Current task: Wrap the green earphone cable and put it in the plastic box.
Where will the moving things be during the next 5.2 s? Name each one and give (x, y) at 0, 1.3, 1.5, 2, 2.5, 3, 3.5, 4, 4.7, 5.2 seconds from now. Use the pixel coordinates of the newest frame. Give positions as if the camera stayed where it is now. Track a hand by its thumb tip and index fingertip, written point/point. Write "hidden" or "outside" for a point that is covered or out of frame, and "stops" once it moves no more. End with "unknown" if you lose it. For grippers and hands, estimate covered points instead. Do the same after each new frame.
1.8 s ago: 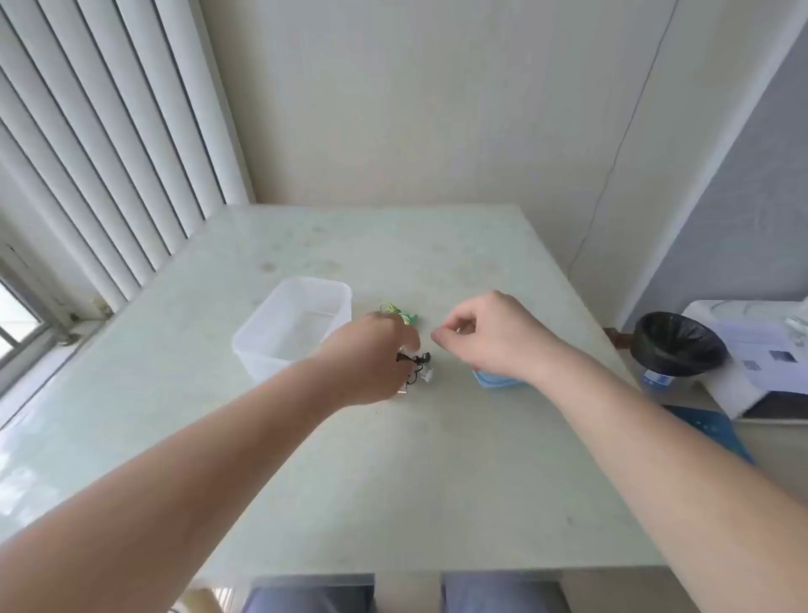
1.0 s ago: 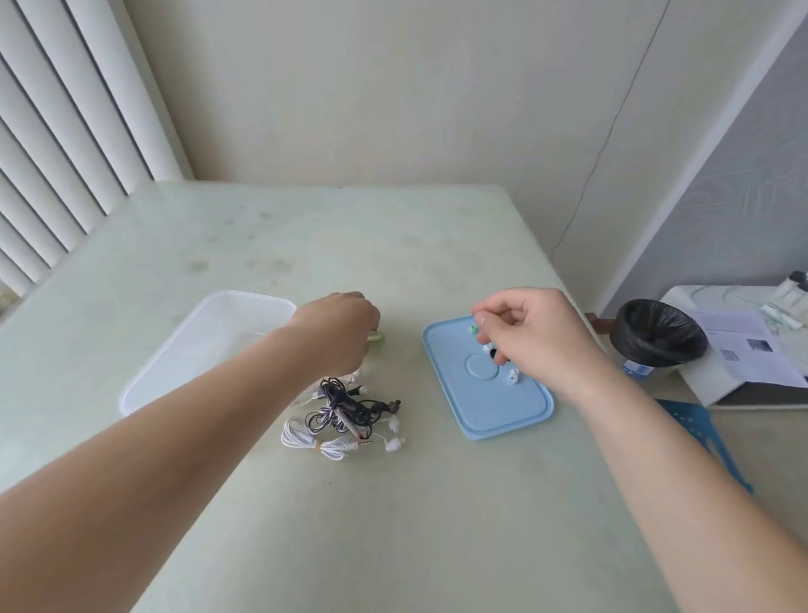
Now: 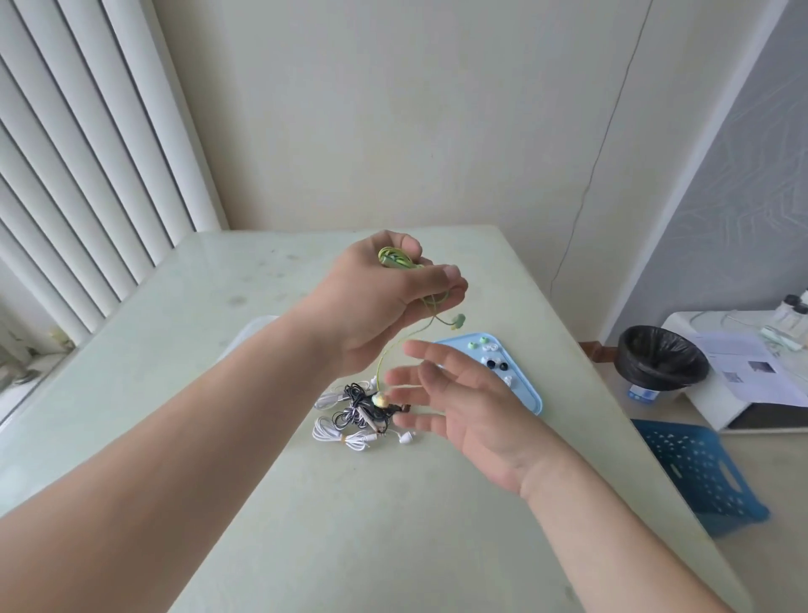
green earphones: (399, 262) (429, 382) (439, 381) (418, 370) (402, 367) (405, 367) (402, 367) (403, 369) (411, 372) (416, 378)
green ear tip: hidden (486, 337) (486, 337) (467, 336) (446, 335) (448, 341) (444, 342) (438, 347) (445, 351) (445, 350)
left hand: (449, 282)/(419, 255) (455, 370)/(464, 380) (462, 367)/(473, 376) (445, 361)/(445, 350) (435, 354)/(439, 347) (437, 355)/(439, 350) (433, 353)/(434, 352) (433, 356)/(435, 356) (441, 360)/(438, 356) (442, 363)/(445, 348)
right hand: (419, 370)/(401, 356) (545, 361)/(535, 356) (526, 366)/(517, 368) (484, 336)/(483, 344) (452, 341)/(450, 331) (455, 346)/(449, 338) (450, 351)/(445, 343) (449, 355)/(445, 348) (452, 355)/(454, 352) (452, 352)/(448, 345)

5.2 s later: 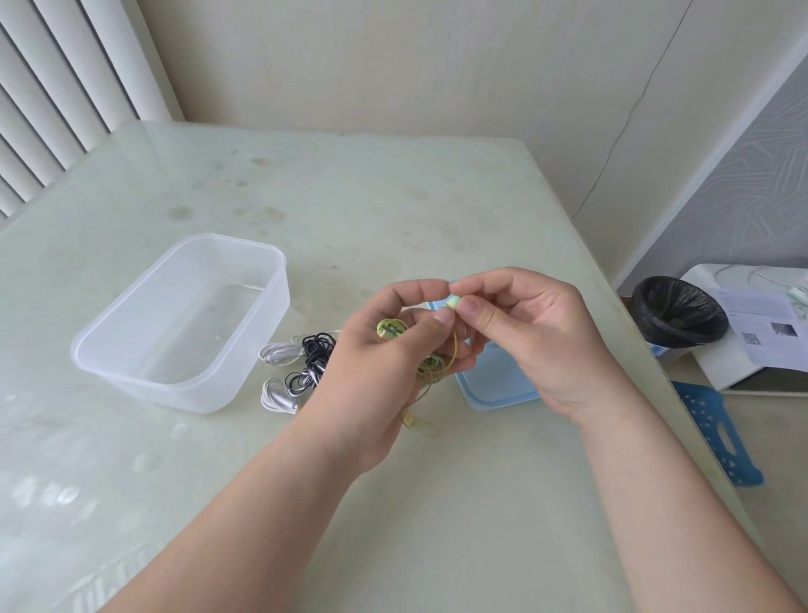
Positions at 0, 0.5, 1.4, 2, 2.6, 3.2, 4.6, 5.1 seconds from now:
green earphones: (407, 341) (374, 312) (340, 296) (379, 323) (388, 329) (382, 331) (380, 319) (378, 320)
green ear tip: (453, 301) (392, 255) hidden hidden hidden hidden hidden hidden
green ear tip: (485, 291) (485, 291) (485, 291) (485, 291) (485, 291) hidden (447, 290) (445, 288)
left hand: (446, 319)/(452, 296) (404, 275)/(406, 243) (389, 261)/(386, 271) (428, 295)/(434, 303) (443, 314)/(449, 323) (440, 318)/(446, 321) (437, 304)/(436, 311) (435, 302)/(434, 307)
right hand: (462, 304)/(456, 292) (427, 349)/(410, 340) (487, 298)/(462, 274) (465, 302)/(457, 285) (526, 262)/(520, 266) (490, 289)/(488, 296) (456, 298)/(457, 289) (461, 295)/(456, 283)

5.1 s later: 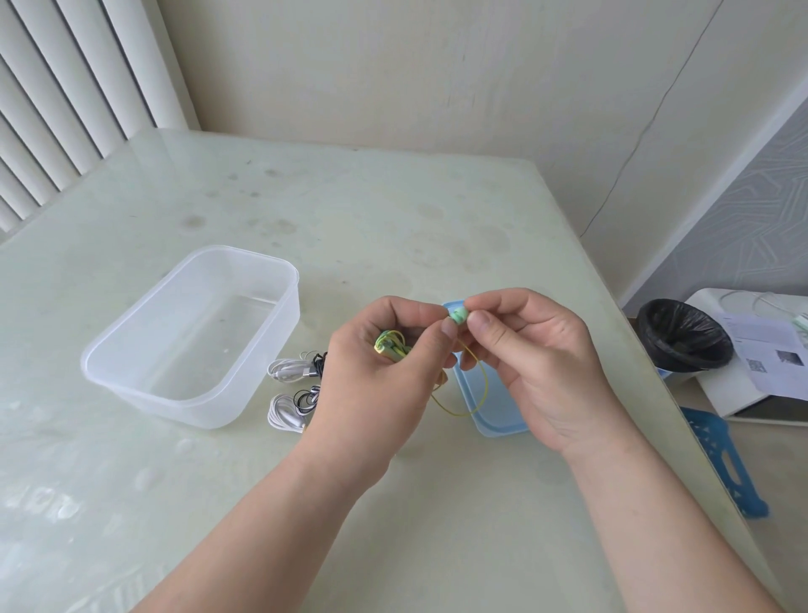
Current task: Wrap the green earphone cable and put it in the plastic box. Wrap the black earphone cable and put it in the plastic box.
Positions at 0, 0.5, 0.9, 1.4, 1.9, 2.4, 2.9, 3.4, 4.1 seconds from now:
green earphones: (393, 345) (410, 364) (405, 369) (363, 378) (292, 311) (183, 367) (233, 339) stops
black earphones: (375, 381) (375, 381) (375, 381) (375, 381) (375, 381) (375, 381) (369, 383) (375, 207) (415, 353)
green ear tip: (460, 313) (464, 333) (461, 323) (428, 319) (357, 280) hidden hidden hidden hidden
left hand: (448, 326)/(447, 331) (453, 340)/(472, 330) (446, 335)/(464, 315) (406, 334)/(420, 308) (344, 295)/(370, 258) (224, 331)/(236, 319) (325, 418)/(369, 401) (380, 204)/(355, 220) (463, 387)/(466, 383)
right hand: (475, 320)/(470, 309) (466, 333)/(466, 322) (467, 312)/(454, 315) (448, 314)/(428, 301) (407, 328)/(384, 271) (329, 316)/(309, 290) (409, 364)/(391, 362) (412, 371)/(420, 315) (484, 404)/(473, 378)

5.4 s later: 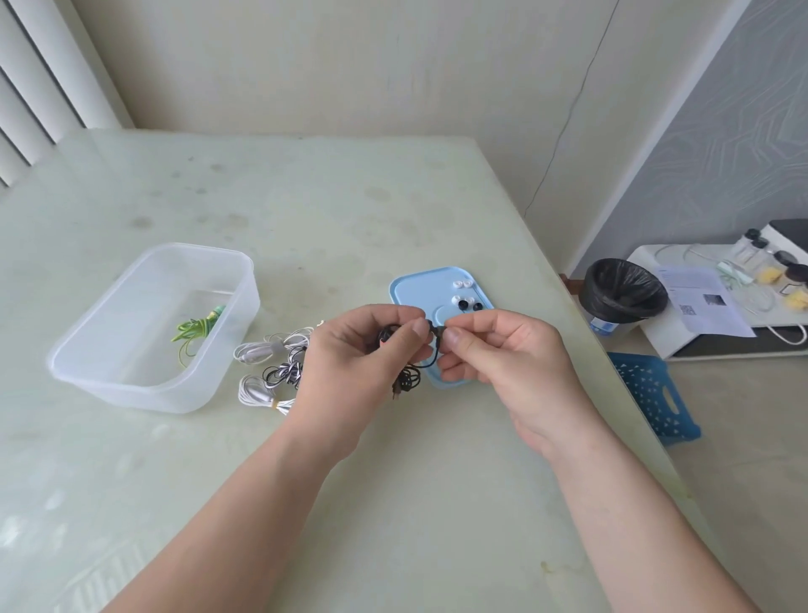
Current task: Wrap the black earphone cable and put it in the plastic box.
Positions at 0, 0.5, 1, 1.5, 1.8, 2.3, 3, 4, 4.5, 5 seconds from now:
black earphones: (404, 358) (410, 357) (400, 361) (398, 360) (390, 350) (380, 343) stops
black ear tip: (477, 306) (477, 306) (477, 306) (450, 290) (431, 279) (412, 294) (407, 300) (406, 299) (404, 300) (396, 299)
left hand: (423, 331)/(422, 323) (425, 332)/(423, 327) (409, 328)/(411, 323) (404, 328)/(408, 314) (392, 318)/(395, 300) (384, 311)/(389, 300) (390, 313)/(393, 304) (391, 311)/(393, 302) (387, 311)/(392, 302) (383, 309)/(388, 304)
right hand: (451, 338)/(446, 331) (437, 346)/(433, 341) (484, 298)/(484, 301) (479, 300)/(478, 305) (439, 283)/(437, 266) (416, 306)/(420, 288) (410, 319)/(403, 297) (409, 313)/(410, 302) (408, 309)/(406, 308) (401, 310)/(396, 313)

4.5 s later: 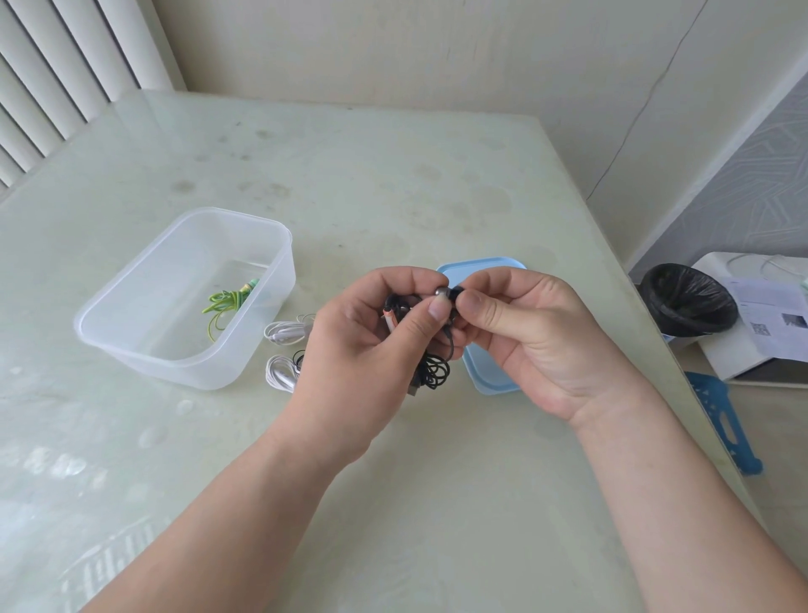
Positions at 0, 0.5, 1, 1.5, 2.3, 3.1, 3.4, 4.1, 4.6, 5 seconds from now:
black ear tip: (456, 293) (445, 291) (450, 291) (446, 292) (448, 294) (443, 299) (442, 300) (439, 299) (437, 300) (427, 292)
black ear tip: (518, 301) (518, 301) (518, 301) (518, 301) (518, 301) (518, 301) (518, 301) (518, 301) (490, 298) (464, 296)
right hand: (460, 304)/(458, 302) (451, 305)/(445, 307) (453, 301)/(450, 304) (447, 303)/(447, 305) (456, 303)/(456, 277) (455, 305)/(453, 280) (455, 303)/(450, 293) (549, 272)/(541, 269) (518, 293)/(519, 302) (467, 307)/(467, 283)

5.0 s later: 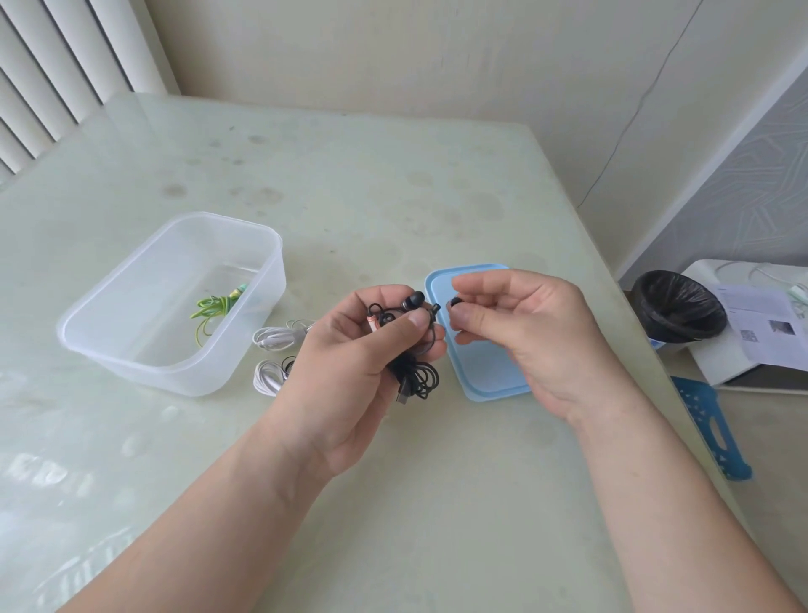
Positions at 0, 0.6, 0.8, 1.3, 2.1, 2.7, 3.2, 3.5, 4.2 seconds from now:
black ear tip: (454, 302) (448, 301) (447, 304) (439, 309) stops
right hand: (457, 313)/(458, 289) (454, 320)/(448, 304) (452, 324)/(449, 307) (452, 317)/(444, 303) (445, 328)/(449, 322) (443, 318)/(443, 316) (444, 316)/(442, 315) (448, 321)/(442, 307) (444, 325)/(444, 319)

